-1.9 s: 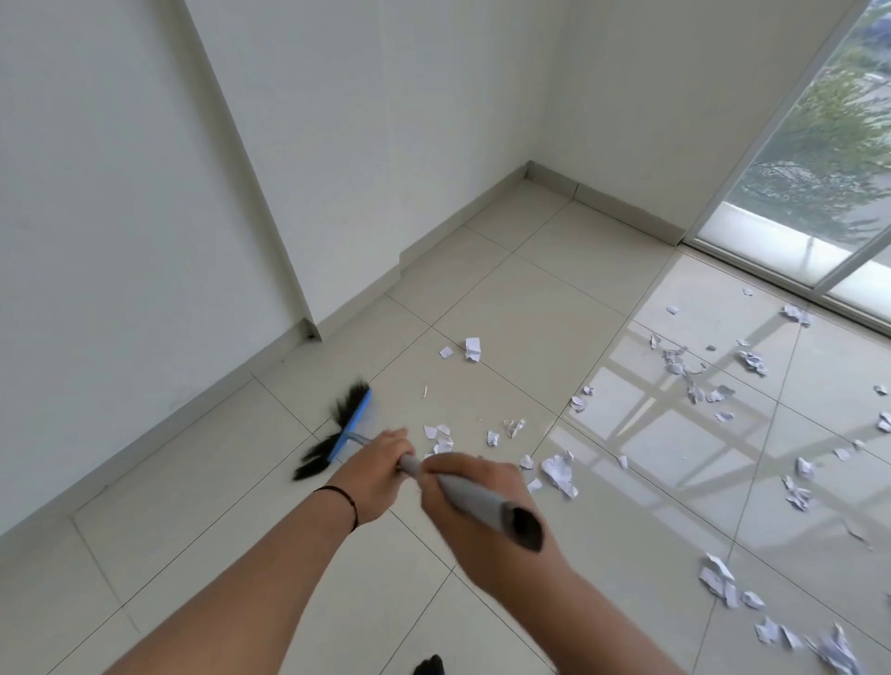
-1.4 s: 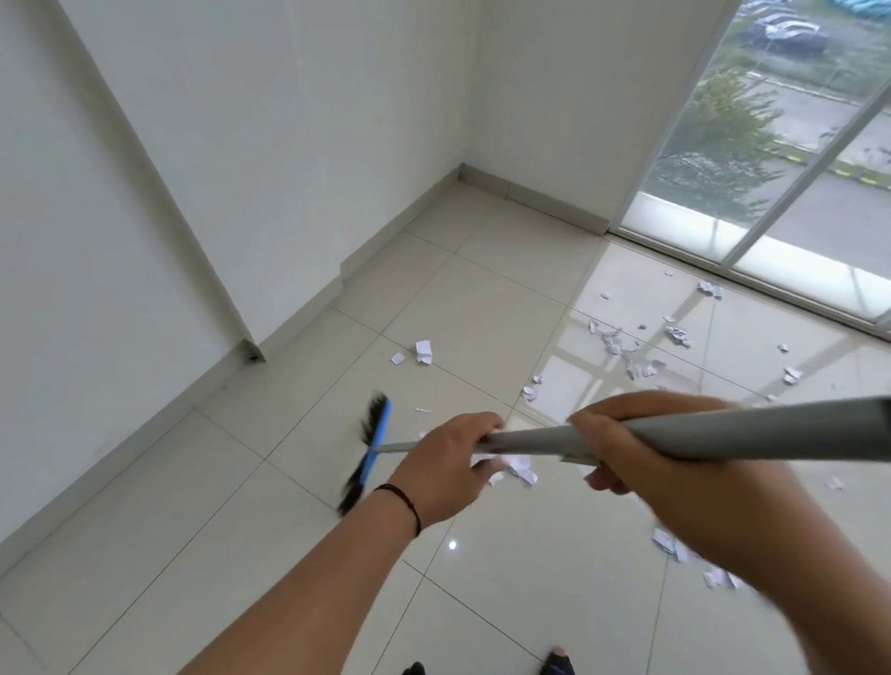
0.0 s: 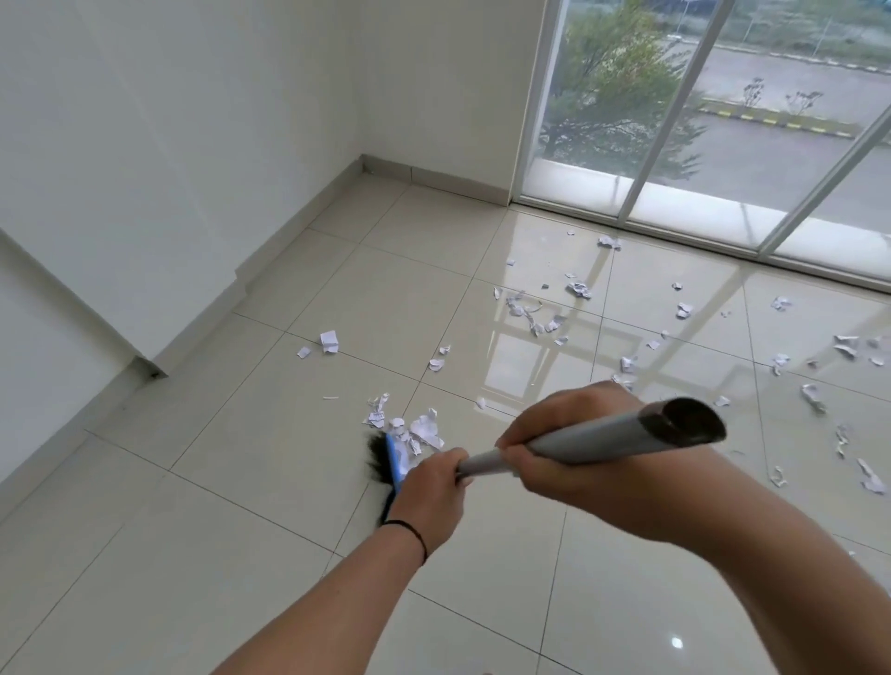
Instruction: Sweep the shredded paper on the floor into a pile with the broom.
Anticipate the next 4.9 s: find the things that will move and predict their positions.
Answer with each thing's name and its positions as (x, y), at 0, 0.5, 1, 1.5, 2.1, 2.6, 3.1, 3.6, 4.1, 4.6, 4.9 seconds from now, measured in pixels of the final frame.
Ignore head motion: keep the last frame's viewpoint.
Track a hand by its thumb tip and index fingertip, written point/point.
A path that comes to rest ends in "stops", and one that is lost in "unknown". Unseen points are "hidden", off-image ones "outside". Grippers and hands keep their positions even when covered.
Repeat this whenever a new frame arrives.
broom with grey handle and blue head: (466, 466) (501, 460) (560, 469) (593, 496) (637, 407) (598, 389) (364, 288) (323, 249) (336, 246) (425, 222) (412, 243)
shredded white paper: (411, 431) (445, 427) (516, 435) (552, 443) (591, 370) (567, 353) (393, 267) (276, 200) (343, 211) (423, 256) (458, 297)
left hand: (462, 474)/(464, 478) (481, 455)/(486, 463) (533, 469)/(534, 476) (564, 498)/(560, 507) (608, 420)/(612, 428) (577, 406)/(579, 412) (365, 318)/(376, 312) (343, 284)/(340, 284) (352, 283)/(362, 284) (448, 259)/(443, 262) (426, 284)/(425, 280)
right hand: (505, 456)/(495, 448) (610, 440)/(612, 454) (643, 464)/(638, 478) (714, 480)/(704, 486) (808, 347)/(786, 345) (689, 342)/(684, 354) (409, 256)/(399, 250) (311, 208)/(307, 214) (352, 203)/(340, 202) (458, 137)/(460, 153) (474, 168)/(470, 188)

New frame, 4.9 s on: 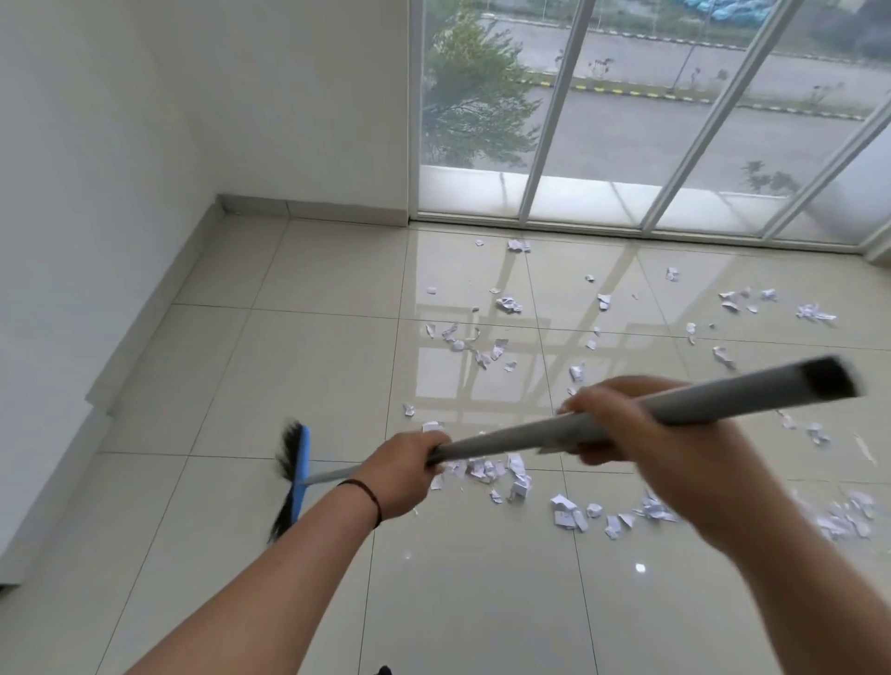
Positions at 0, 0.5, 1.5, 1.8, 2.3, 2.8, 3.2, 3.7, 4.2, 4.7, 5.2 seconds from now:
broom with grey handle and blue head: (440, 454) (639, 455) (719, 413) (681, 375) (541, 396) (738, 398) (772, 460) outside outside outside (850, 366)
shredded white paper: (494, 473) (556, 456) (684, 466) (636, 446) (636, 446) (627, 391) (655, 433) (853, 468) (862, 484) (850, 470) (812, 416)
left hand: (440, 460)/(442, 462) (597, 459)/(599, 467) (676, 428)/(678, 435) (638, 387)/(642, 396) (511, 409)/(516, 407) (707, 430)/(704, 428) (713, 479)/(712, 484) outside outside (799, 435)/(817, 443) (774, 397)/(787, 402)
right hand: (573, 395)/(560, 413) (787, 429)/(766, 434) (850, 383)/(856, 397) outside/(863, 351) (616, 377)/(614, 390) outside outside outside outside outside outside

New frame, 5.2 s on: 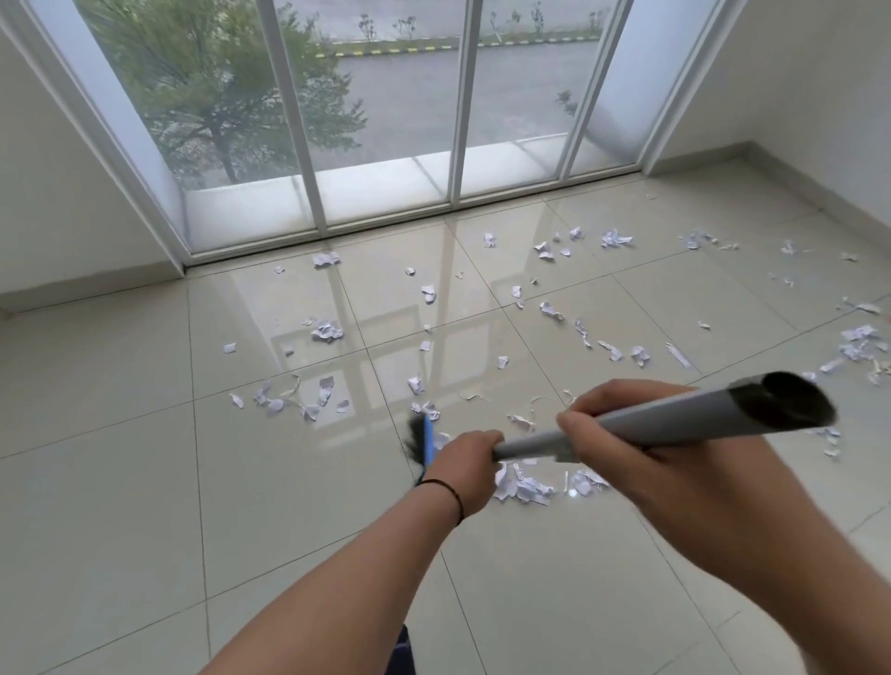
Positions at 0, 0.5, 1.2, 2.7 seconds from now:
broom with grey handle and blue head: (501, 451) (478, 441) (551, 397) (245, 275)
shredded white paper: (518, 483) (511, 465) (570, 447) (478, 380)
left hand: (491, 457)/(500, 463) (478, 456)/(479, 458) (551, 420)/(555, 418) (271, 311)/(271, 317)
right hand: (559, 422)/(563, 434) (569, 369)/(573, 383) (694, 287)/(688, 289) (237, 216)/(240, 231)

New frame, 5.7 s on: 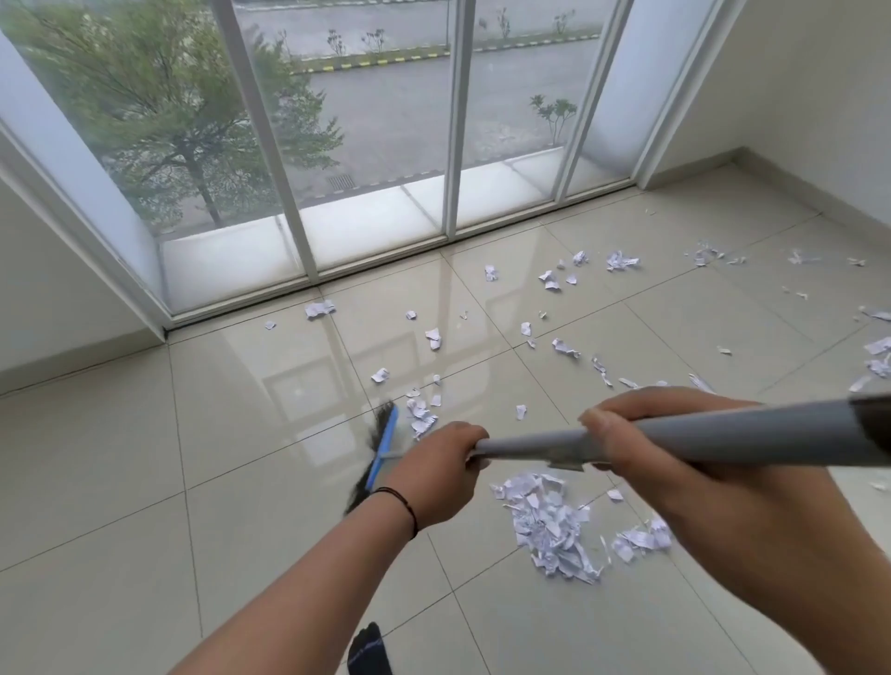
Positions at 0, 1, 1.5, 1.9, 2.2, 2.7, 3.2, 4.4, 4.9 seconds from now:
broom with grey handle and blue head: hidden (597, 509) (606, 559) (664, 535) (652, 590) outside outside (890, 567) (603, 432)
shredded white paper: (548, 522) (548, 522) (581, 563) (647, 584) (801, 638) (859, 630) (820, 600) outside (662, 478)

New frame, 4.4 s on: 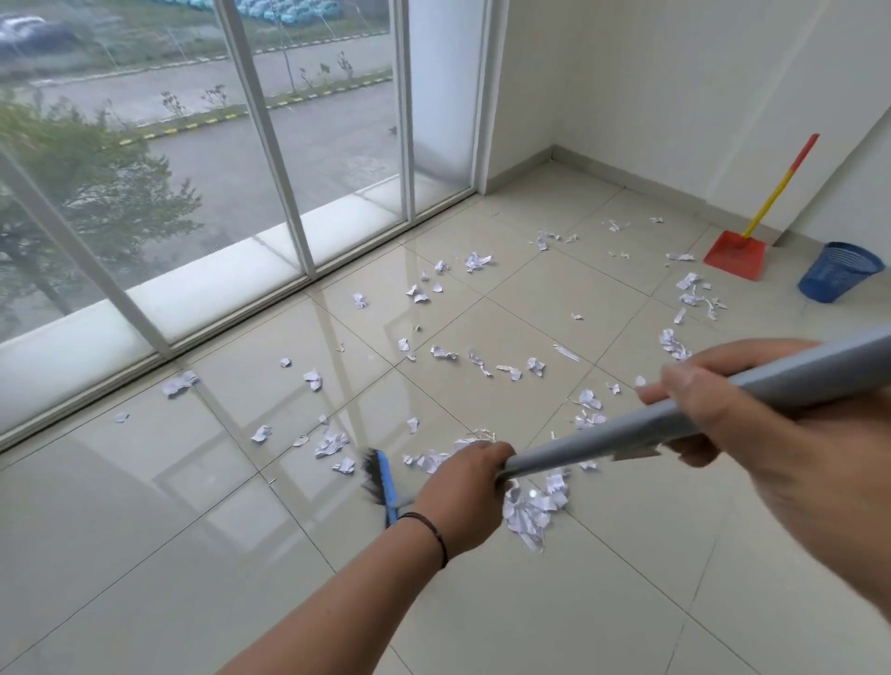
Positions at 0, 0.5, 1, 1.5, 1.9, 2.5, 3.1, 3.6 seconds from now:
broom with grey handle and blue head: (510, 466) (340, 428) (199, 358) (168, 355) (164, 337) (225, 292) (74, 277) outside
shredded white paper: (526, 498) (404, 452) (299, 388) stops
left hand: (504, 471)/(508, 472) (375, 446)/(375, 453) (249, 384)/(246, 381) (233, 384)/(235, 391) (223, 358)/(228, 352) (274, 324)/(274, 329) (105, 313)/(114, 318) (6, 317)/(9, 312)
right hand: (684, 359)/(653, 370) (316, 373)/(330, 393) (215, 269)/(224, 282) (73, 287)/(94, 300) (134, 258)/(145, 263) (162, 208)/(185, 218) (61, 222)/(69, 233) outside

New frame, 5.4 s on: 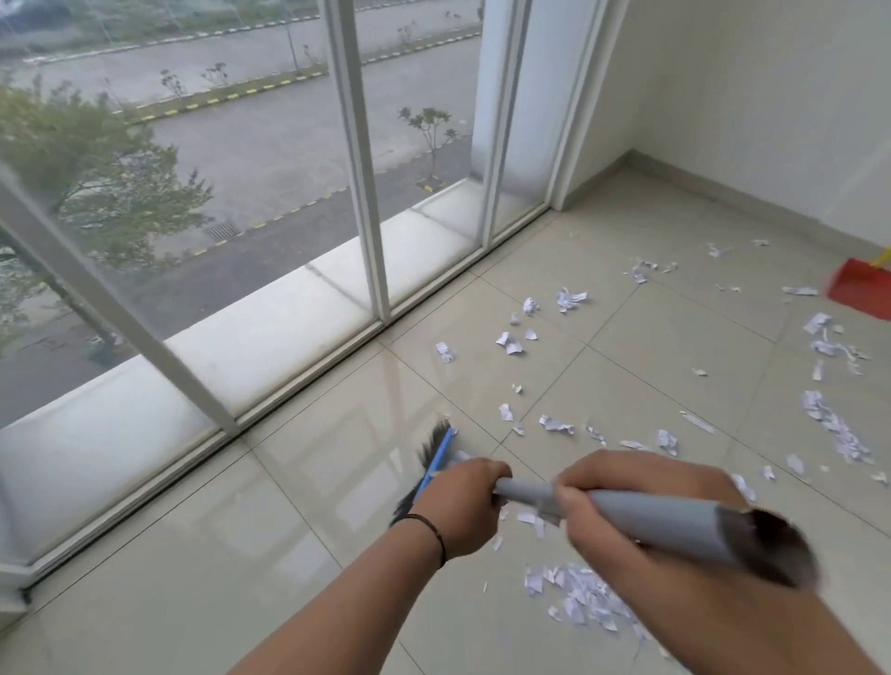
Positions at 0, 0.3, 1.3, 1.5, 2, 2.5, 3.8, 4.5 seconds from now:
broom with grey handle and blue head: (501, 487) (537, 534) (825, 634) outside outside outside (542, 280) (630, 294)
shredded white paper: (588, 596) (588, 596) (792, 664) outside outside outside (702, 294) (702, 294)
left hand: (493, 487)/(501, 496) (506, 524)/(516, 525) (750, 612)/(736, 606) (861, 607)/(843, 605) outside outside (525, 307)/(535, 304) (628, 323)/(625, 323)

